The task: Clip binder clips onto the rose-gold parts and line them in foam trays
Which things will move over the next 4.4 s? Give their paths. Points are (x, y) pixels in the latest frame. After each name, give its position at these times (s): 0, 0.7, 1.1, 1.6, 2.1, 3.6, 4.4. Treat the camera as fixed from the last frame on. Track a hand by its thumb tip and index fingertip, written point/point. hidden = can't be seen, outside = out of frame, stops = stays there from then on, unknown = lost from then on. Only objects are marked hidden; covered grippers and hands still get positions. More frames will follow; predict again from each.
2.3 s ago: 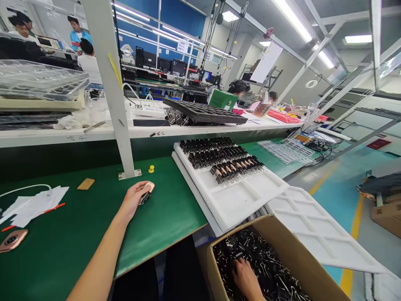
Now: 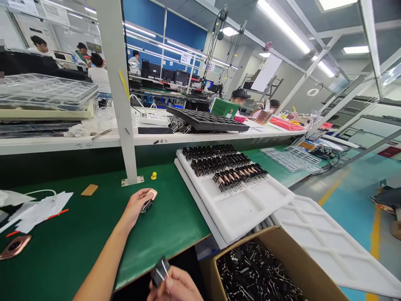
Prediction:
rose-gold part with a black binder clip: (150, 196) (154, 196) (156, 200) (158, 209) (157, 208) (216, 182) (216, 182)
black binder clip: (160, 273) (170, 203) (169, 201) (165, 209) (165, 209) (220, 187) (217, 190)
left hand: (154, 192)/(154, 190) (157, 194)/(156, 190) (159, 197)/(159, 193) (161, 206)/(163, 203) (162, 205)/(163, 203) (157, 191)/(160, 192) (158, 195)/(160, 196)
right hand: (168, 273)/(159, 281) (173, 194)/(172, 201) (175, 197)/(174, 195) (172, 205)/(176, 204) (171, 206)/(176, 205) (218, 184)/(220, 185) (253, 248)/(257, 248)

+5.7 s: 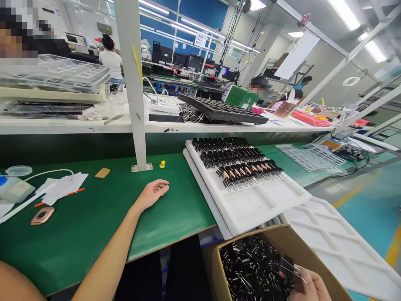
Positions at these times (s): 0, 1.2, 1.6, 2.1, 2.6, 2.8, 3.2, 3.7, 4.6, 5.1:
black binder clip: (287, 268) (159, 175) (162, 170) stops
left hand: (169, 186)/(169, 185) (165, 175)/(165, 173) (168, 169)/(166, 168) (169, 170)/(168, 168) stops
right hand: (297, 268)/(293, 269) (164, 165)/(167, 174) (167, 161)/(165, 168) (166, 161)/(165, 166) (164, 162)/(164, 168) stops

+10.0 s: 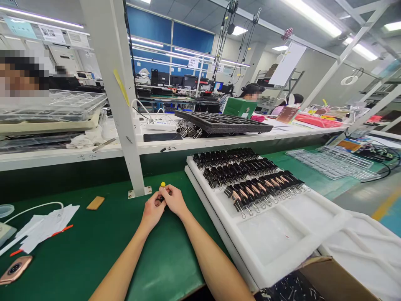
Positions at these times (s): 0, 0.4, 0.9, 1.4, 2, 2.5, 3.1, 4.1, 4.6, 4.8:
black binder clip: (161, 197) (161, 197) (161, 197) (161, 197) (161, 197) (161, 197) (166, 202) (171, 201) (172, 200) (175, 201)
rose-gold part: (16, 269) (16, 269) (16, 269) (16, 269) (16, 269) (16, 269) (16, 269) (9, 278) (22, 272) (116, 224)
left hand: (167, 198)/(167, 195) (167, 198)/(167, 195) (168, 199)/(167, 195) (167, 198)/(167, 195) (167, 198)/(167, 195) (167, 199)/(167, 196) (171, 202)/(172, 200) (45, 258)/(15, 266) (46, 256)/(42, 253) (123, 217)/(119, 212)
right hand: (161, 188)/(161, 194) (161, 188)/(162, 194) (161, 188)/(161, 194) (161, 188)/(161, 194) (161, 188)/(161, 194) (161, 188)/(161, 193) (164, 186)/(167, 195) (172, 185)/(175, 195) (177, 184)/(175, 197) (178, 184)/(176, 195)

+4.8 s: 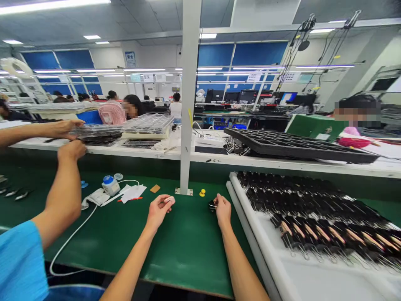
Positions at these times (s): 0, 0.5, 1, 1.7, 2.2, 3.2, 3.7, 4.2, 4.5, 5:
black binder clip: (212, 206) (214, 204) (212, 206) (199, 202) (195, 206) (192, 207) (193, 208) (193, 209) (191, 206) (190, 205)
rose-gold part: (170, 201) (207, 203) (207, 203) (202, 195) (204, 199) (193, 202) (194, 202) (195, 202) (193, 198) (198, 204)
black binder clip: hidden hidden hidden hidden hidden hidden hidden hidden (207, 207) (206, 198)
left hand: (172, 200)/(169, 197) (208, 205)/(206, 201) (210, 208)/(207, 203) (201, 196)/(198, 188) (204, 202)/(200, 193) (201, 204)/(198, 199) (201, 205)/(199, 200) (201, 204)/(200, 200) (196, 200)/(197, 196) (201, 208)/(202, 202)
right hand: (217, 191)/(214, 201) (225, 190)/(220, 201) (222, 191)/(218, 202) (203, 246)/(205, 258) outside unknown

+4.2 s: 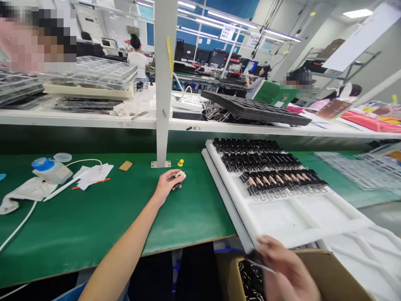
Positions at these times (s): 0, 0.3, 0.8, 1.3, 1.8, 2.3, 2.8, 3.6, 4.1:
black binder clip: (175, 182) (173, 180) (172, 179) (177, 182) (183, 186) (185, 187) (181, 184) stops
rose-gold part: (180, 176) (176, 173) (181, 179) (186, 179) (192, 182) (194, 184) (189, 183) stops
black binder clip: hidden (191, 178) (187, 170) (192, 175) (198, 179) (198, 181) (196, 184) (195, 186) (193, 184)
left hand: (184, 176)/(181, 171) (179, 174)/(178, 168) (184, 180)/(184, 174) (188, 183)/(188, 178) (194, 185)/(196, 180) (195, 186)/(198, 182) (192, 184)/(193, 180) stops

